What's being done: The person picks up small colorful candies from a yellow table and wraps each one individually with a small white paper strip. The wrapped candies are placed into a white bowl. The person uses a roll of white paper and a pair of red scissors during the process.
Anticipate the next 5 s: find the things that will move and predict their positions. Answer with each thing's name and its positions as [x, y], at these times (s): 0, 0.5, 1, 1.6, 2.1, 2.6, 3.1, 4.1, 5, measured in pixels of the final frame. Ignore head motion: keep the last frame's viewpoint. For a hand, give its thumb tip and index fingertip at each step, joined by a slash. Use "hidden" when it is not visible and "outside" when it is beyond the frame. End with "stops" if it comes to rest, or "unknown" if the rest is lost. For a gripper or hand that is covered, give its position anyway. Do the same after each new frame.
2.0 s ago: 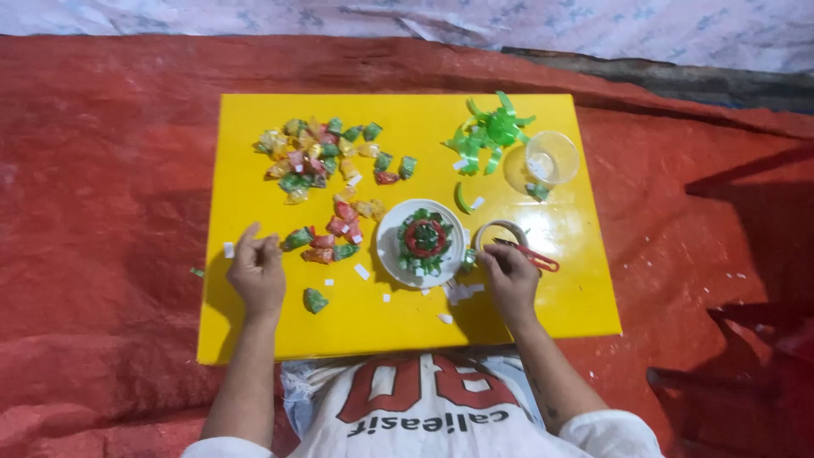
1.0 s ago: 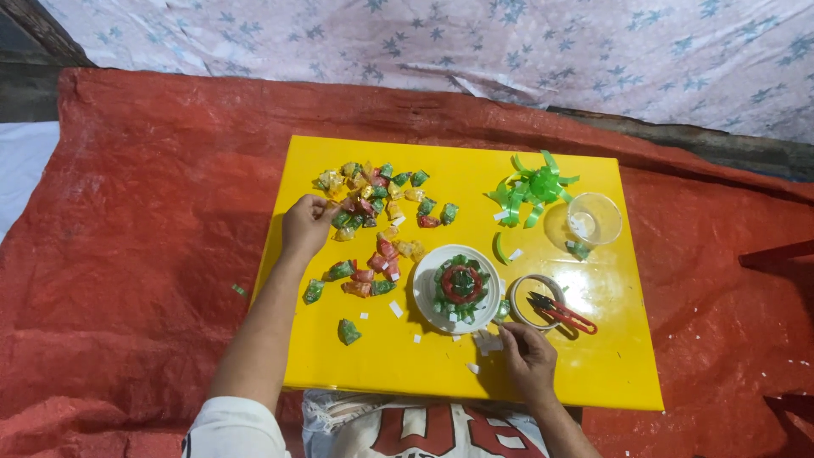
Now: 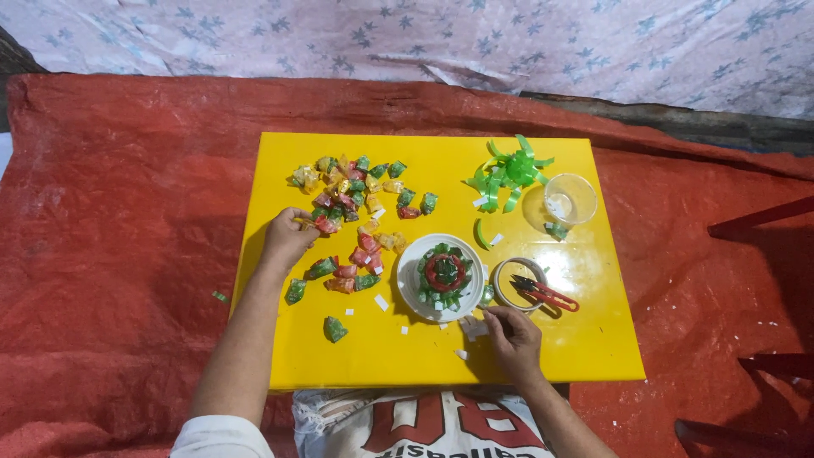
green wrapped candy: [406, 198] [406, 198] [406, 198] [406, 198] [406, 198] [403, 201] [405, 216] [412, 265] [466, 290]
red wrapped candy: [326, 225] [340, 212] [367, 220] hidden hidden hidden hidden [358, 222] [358, 222]
left hand: [320, 233]/[313, 218] [341, 223]/[336, 226] [361, 222]/[364, 224] [379, 210]/[377, 196] [375, 223]/[376, 192] [392, 214]/[397, 198] [398, 215]/[407, 207] [408, 281]/[421, 255] [464, 295]/[470, 283]
right hand: [488, 316]/[485, 308] [488, 317]/[484, 311] [488, 317]/[484, 310] [488, 317]/[484, 310] [484, 315]/[483, 312] [484, 316]/[482, 312] [483, 316]/[482, 313] [476, 295]/[474, 285] [467, 297]/[467, 296]

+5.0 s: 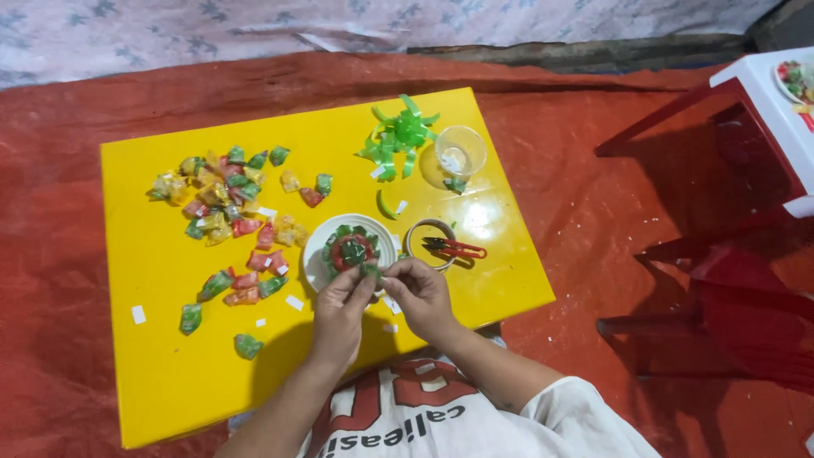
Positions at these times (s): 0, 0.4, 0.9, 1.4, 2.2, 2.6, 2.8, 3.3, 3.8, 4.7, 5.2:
roll of white tape: [431, 244] [428, 244] [440, 233] [436, 243] [436, 243] [436, 243] [436, 243] [436, 243] [437, 237] [467, 252] [433, 270]
green wrapped candy: [370, 271] [337, 277] [341, 278] [326, 284] [266, 282] [271, 277] [266, 273] stops
green wrapped candy: [402, 266] [402, 266] [402, 266] [401, 267] [415, 256] [427, 251] [410, 262] [351, 295] [341, 283] [403, 282] [406, 291]
left hand: [374, 275]/[378, 261] [338, 284]/[341, 267] [343, 286]/[348, 270] [339, 287]/[343, 276] [279, 284]/[274, 268] [279, 281]/[271, 266] [323, 292]/[320, 282] [348, 305]/[348, 291] [334, 293]/[339, 275] [403, 303]/[398, 259] [423, 290]/[430, 259]
right hand: [376, 277]/[377, 276] [429, 270]/[425, 260] [440, 252]/[438, 240] [398, 279]/[400, 261] [417, 258]/[414, 252] [439, 255]/[429, 251] [421, 268]/[415, 269] [410, 282]/[411, 268] [447, 252]/[443, 238] [486, 240]/[486, 221] [452, 271]/[443, 236]

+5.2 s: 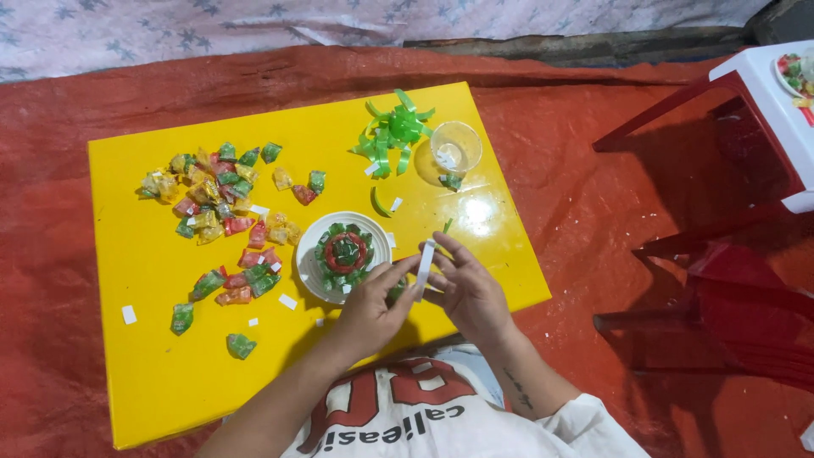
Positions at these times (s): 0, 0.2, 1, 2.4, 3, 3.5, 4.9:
roll of white tape: [425, 270] [422, 274] [425, 263] [402, 274] hidden hidden [453, 255]
green wrapped candy: [396, 291] [399, 293] [388, 271] [388, 257] [390, 258] [390, 260] [392, 274]
left hand: [414, 290]/[422, 258] [420, 288]/[429, 279] [392, 288]/[396, 242] [381, 267]/[385, 247] [384, 279]/[388, 248] [393, 286]/[390, 250] [389, 278]/[394, 261]
right hand: [444, 270]/[435, 234] [440, 275]/[431, 239] [428, 280]/[420, 273] [409, 269]/[401, 261] [407, 261]/[399, 256] [406, 264]/[398, 259] [403, 283]/[395, 271]

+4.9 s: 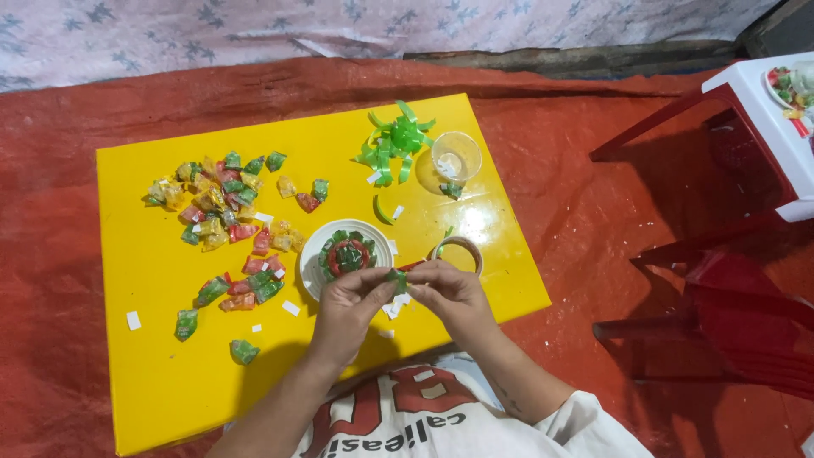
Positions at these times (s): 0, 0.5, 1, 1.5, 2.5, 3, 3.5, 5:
green wrapped candy: [397, 280] [398, 288] [389, 284] [388, 286] [404, 301] [397, 291] stops
left hand: [394, 284]/[398, 268] [397, 292]/[403, 283] [390, 289]/[397, 283] [384, 288]/[394, 279] [395, 301]/[400, 293] [394, 297]/[397, 283] stops

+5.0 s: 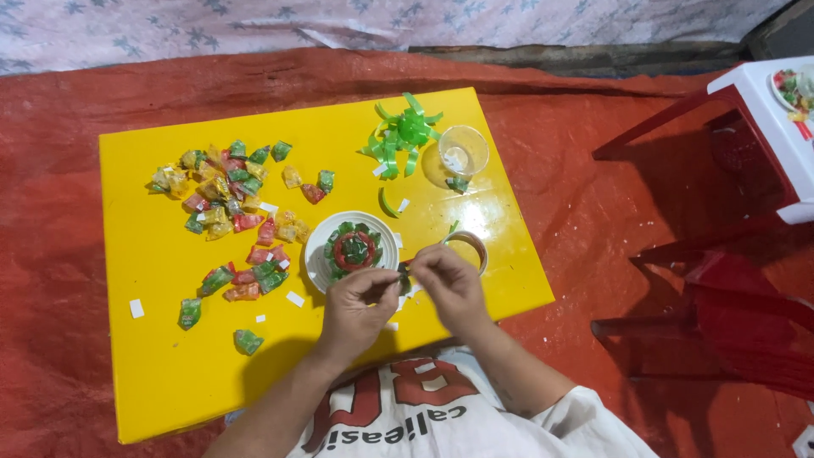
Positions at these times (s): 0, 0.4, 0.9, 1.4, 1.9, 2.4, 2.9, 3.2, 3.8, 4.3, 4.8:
roll of white tape: [463, 254] [460, 255] [452, 260] [415, 272] [423, 283] [421, 291] [432, 301] [426, 301] stops
right hand: [410, 266]/[408, 271] [437, 268]/[441, 255] [463, 261]/[454, 246] [421, 278]/[418, 271] [420, 276]/[412, 261] [413, 285]/[409, 270] [424, 281]/[421, 283] [411, 280]/[408, 282] [412, 278]/[409, 284] [421, 277]/[415, 282] [419, 277]/[414, 279]

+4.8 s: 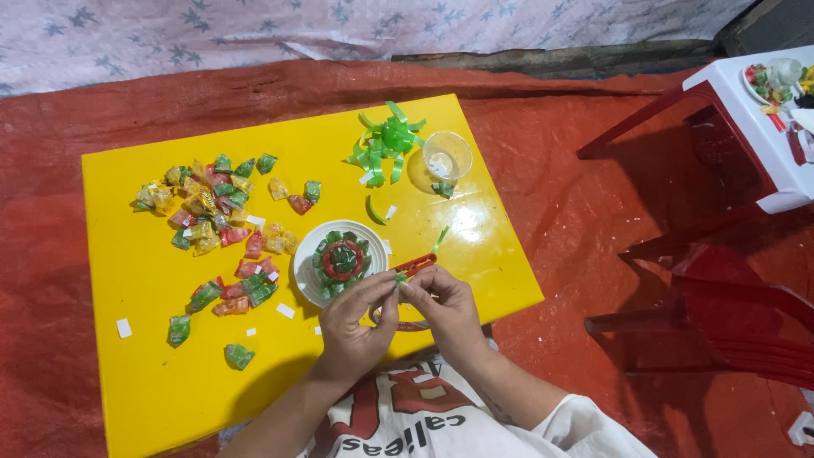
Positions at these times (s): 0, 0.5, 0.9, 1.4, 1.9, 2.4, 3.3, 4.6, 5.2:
roll of white tape: [407, 310] [405, 306] [399, 319] [405, 316] [384, 279] [380, 280] [424, 296] [432, 264] [430, 262]
red scissors: [413, 265] [413, 265] [419, 264] [424, 264] [428, 264] [424, 266] [455, 260] hidden [465, 255]
green wrapped candy: [399, 280] [399, 279] [399, 275] [400, 270] [387, 249] [392, 244] [431, 246] [406, 256] [397, 267]
left hand: [399, 298]/[396, 280] [393, 292]/[397, 282] [387, 276]/[391, 277] [394, 281]/[394, 277] [378, 254]/[384, 253] [383, 259]/[389, 258] [423, 259]/[432, 261] [400, 252]/[405, 235] [402, 284]/[402, 240]
right hand: [405, 284]/[400, 287] [402, 288]/[398, 289] [408, 302]/[403, 289] [404, 276]/[398, 263] [441, 267]/[430, 258] [429, 277]/[424, 258] [451, 265]/[448, 254] [435, 249]/[430, 239] [407, 258]/[401, 262]

